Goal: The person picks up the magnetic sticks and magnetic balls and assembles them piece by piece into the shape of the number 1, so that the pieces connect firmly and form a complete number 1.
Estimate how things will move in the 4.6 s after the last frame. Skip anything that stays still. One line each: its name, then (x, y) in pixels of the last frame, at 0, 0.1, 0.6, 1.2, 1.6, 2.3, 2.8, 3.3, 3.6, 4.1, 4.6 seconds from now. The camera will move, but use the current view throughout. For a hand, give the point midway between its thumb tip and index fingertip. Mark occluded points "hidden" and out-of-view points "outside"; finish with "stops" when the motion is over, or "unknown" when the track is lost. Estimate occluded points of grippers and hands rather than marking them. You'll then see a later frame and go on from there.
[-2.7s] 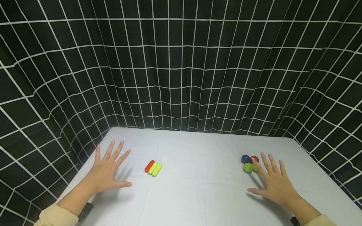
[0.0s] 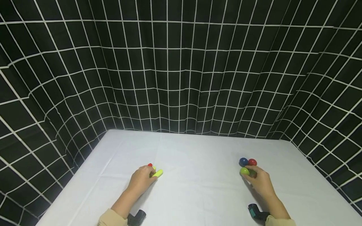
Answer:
yellow-green magnetic stick: (157, 175) (158, 175) (164, 173) (180, 177) (187, 177) (196, 179) (201, 182) stops
green magnetic ball: (244, 172) (244, 172) (244, 172) (244, 172) (244, 172) (242, 172) (238, 172) (230, 170) (224, 168) (217, 167) (210, 166)
left hand: (160, 177) (160, 178) (167, 177) (183, 178) (190, 178) (200, 182) (204, 183) stops
right hand: (249, 172) (248, 172) (249, 172) (249, 172) (249, 172) (246, 172) (241, 171) (233, 170) (228, 168) (220, 167) (212, 166)

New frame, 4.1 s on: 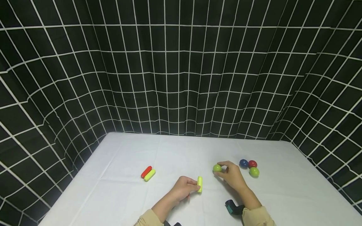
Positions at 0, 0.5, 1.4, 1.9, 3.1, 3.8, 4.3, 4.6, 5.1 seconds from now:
green magnetic ball: (217, 169) (209, 167) (201, 169) (201, 170) (200, 173) stops
right hand: (220, 169) (211, 168) (203, 169) (203, 170) (203, 172) (211, 168) (229, 164) (237, 162) (248, 162)

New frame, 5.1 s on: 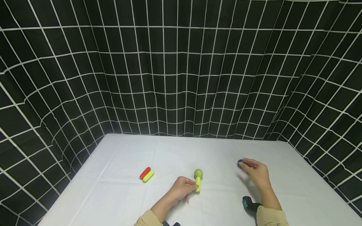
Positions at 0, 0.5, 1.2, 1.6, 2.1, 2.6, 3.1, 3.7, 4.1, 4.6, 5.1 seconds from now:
green magnetic ball: (252, 172) (252, 172) (252, 172) (252, 171) (253, 172) (252, 172) (251, 173) (244, 174) (230, 175) (219, 178) (212, 181)
right hand: (246, 162) (256, 163) (258, 169) (258, 171) (257, 172) (257, 173) (256, 173) (249, 174) (235, 175) (223, 177) (215, 181)

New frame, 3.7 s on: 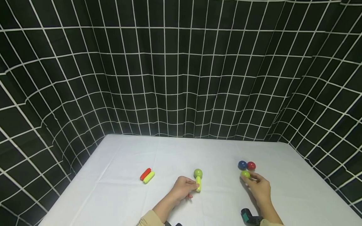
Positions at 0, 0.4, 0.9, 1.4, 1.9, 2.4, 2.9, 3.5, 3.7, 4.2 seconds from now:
green magnetic ball: (245, 175) (231, 177) (220, 180) (213, 183) (206, 188) (200, 191) stops
right hand: (250, 175) (236, 177) (224, 179) (216, 182) (209, 188) (202, 193) stops

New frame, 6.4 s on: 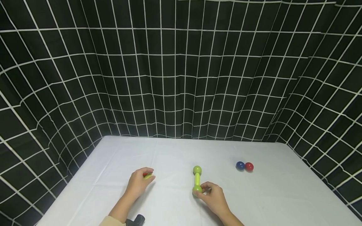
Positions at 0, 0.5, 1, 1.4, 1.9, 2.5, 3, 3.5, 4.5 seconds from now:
yellow-green magnetic stick: (147, 178) (147, 178) (148, 181) (150, 182) (150, 182) (153, 184) (162, 188) (173, 192) (190, 198)
left hand: (158, 174) (152, 176) (154, 181) (155, 183) (156, 184) (159, 185) (167, 186) (179, 190) (196, 197)

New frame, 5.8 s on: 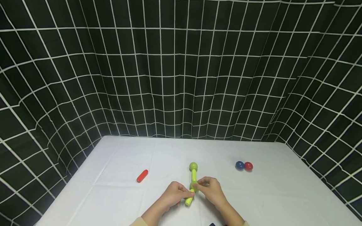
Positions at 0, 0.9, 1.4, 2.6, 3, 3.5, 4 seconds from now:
right hand: (198, 185) (198, 185) (198, 185) (199, 182) (211, 173) (226, 166) (242, 161)

